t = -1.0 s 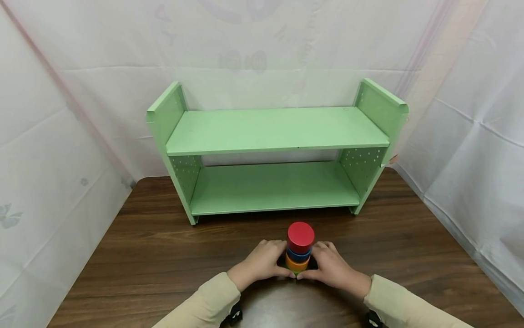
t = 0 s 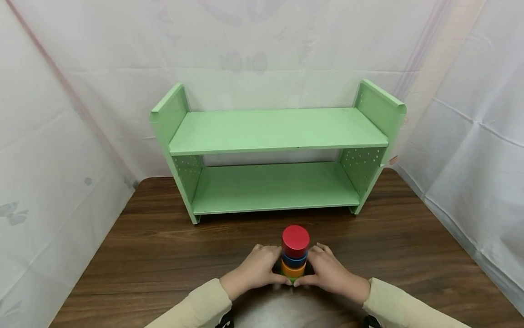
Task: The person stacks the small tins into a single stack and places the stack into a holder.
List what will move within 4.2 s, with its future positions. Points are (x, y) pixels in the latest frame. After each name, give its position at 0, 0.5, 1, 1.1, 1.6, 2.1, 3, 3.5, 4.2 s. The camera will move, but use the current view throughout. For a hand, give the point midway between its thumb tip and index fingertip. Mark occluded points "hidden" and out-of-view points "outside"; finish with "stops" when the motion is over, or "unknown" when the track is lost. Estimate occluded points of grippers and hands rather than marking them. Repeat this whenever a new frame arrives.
stack of colorful round tins: (295, 254) (294, 259) (291, 262) (292, 263) (293, 264) (293, 257) (297, 238) (299, 220) (299, 202)
left hand: (285, 271) (285, 279) (283, 282) (283, 284) (284, 287) (284, 282) (286, 264) (288, 248) (289, 231)
right hand: (286, 273) (284, 278) (281, 281) (281, 283) (283, 286) (282, 281) (287, 264) (288, 247) (289, 231)

